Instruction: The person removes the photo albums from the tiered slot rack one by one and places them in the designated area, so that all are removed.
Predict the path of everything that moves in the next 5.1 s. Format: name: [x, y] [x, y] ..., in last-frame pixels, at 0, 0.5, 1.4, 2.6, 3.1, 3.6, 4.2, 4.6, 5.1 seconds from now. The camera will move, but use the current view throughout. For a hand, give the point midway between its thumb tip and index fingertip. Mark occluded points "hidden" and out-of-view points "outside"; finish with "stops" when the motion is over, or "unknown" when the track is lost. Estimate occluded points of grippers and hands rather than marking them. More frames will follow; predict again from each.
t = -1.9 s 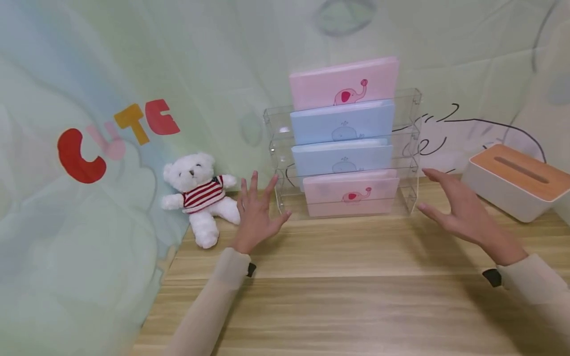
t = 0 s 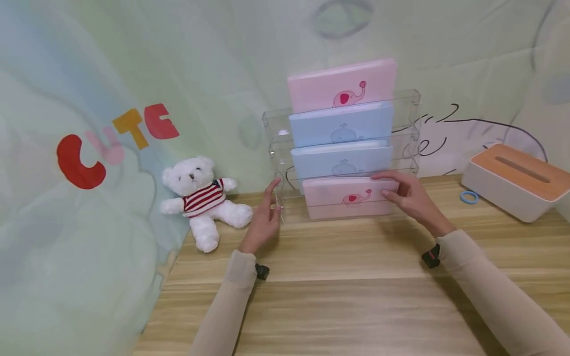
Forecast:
pink elephant photo album: [350, 198] [351, 197] [352, 182] [345, 211] [337, 228] [333, 233] [331, 237] stops
right hand: [365, 185] [366, 182] [372, 166] [365, 190] [356, 205] [349, 208] [341, 209] [340, 211] [338, 215]

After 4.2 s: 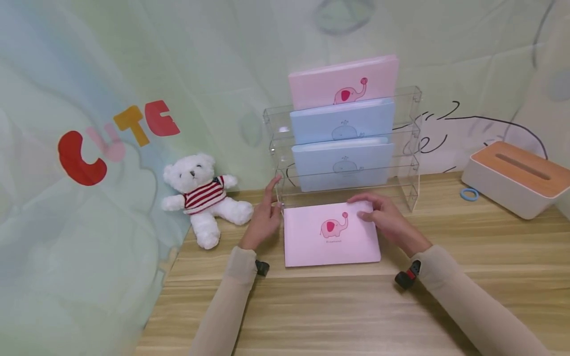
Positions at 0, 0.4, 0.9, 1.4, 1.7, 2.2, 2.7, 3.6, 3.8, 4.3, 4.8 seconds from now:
right hand: [341, 207] [341, 209] [339, 212] [349, 211] [355, 204] [364, 185] [371, 168] [372, 148] [370, 146] [363, 147] [356, 150]

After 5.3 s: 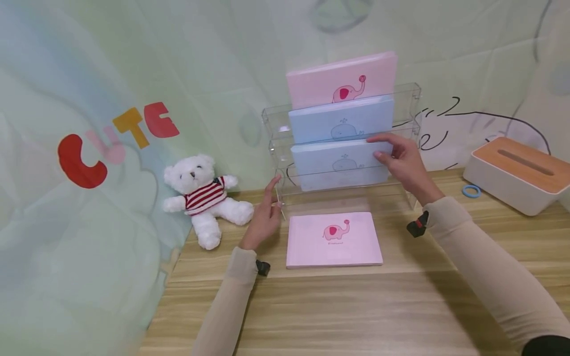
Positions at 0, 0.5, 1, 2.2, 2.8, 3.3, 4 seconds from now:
blue whale photo album: [343, 163] [345, 158] [346, 148] [378, 157] [400, 170] [416, 182] [431, 195]
right hand: [359, 147] [364, 141] [369, 130] [404, 133] [428, 144] [445, 159] [460, 173]

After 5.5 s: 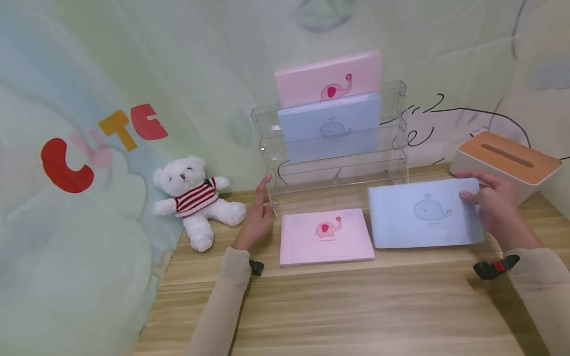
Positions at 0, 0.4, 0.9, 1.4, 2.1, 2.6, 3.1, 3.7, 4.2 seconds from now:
blue whale photo album: [426, 214] [425, 221] [423, 225] [422, 228] [415, 229] stops
right hand: [445, 179] [439, 187] [436, 197] [436, 189] [416, 148] [397, 131] [382, 123] [367, 108] [356, 103]

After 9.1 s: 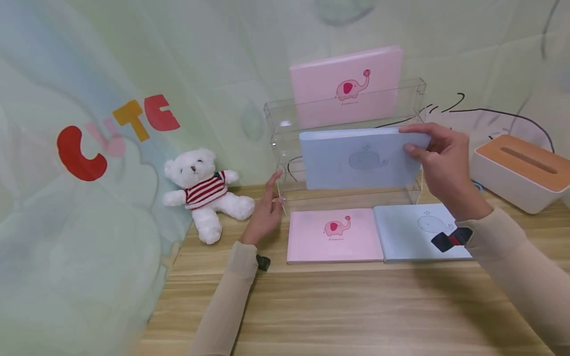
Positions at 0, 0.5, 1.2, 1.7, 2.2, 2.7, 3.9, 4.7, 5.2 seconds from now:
blue whale photo album: [362, 159] [358, 185] [361, 205] [357, 231] [356, 255] [350, 280] [343, 297] stops
right hand: [391, 136] [386, 163] [389, 185] [382, 206] [380, 229] [370, 251] [355, 263] [381, 224] [396, 198]

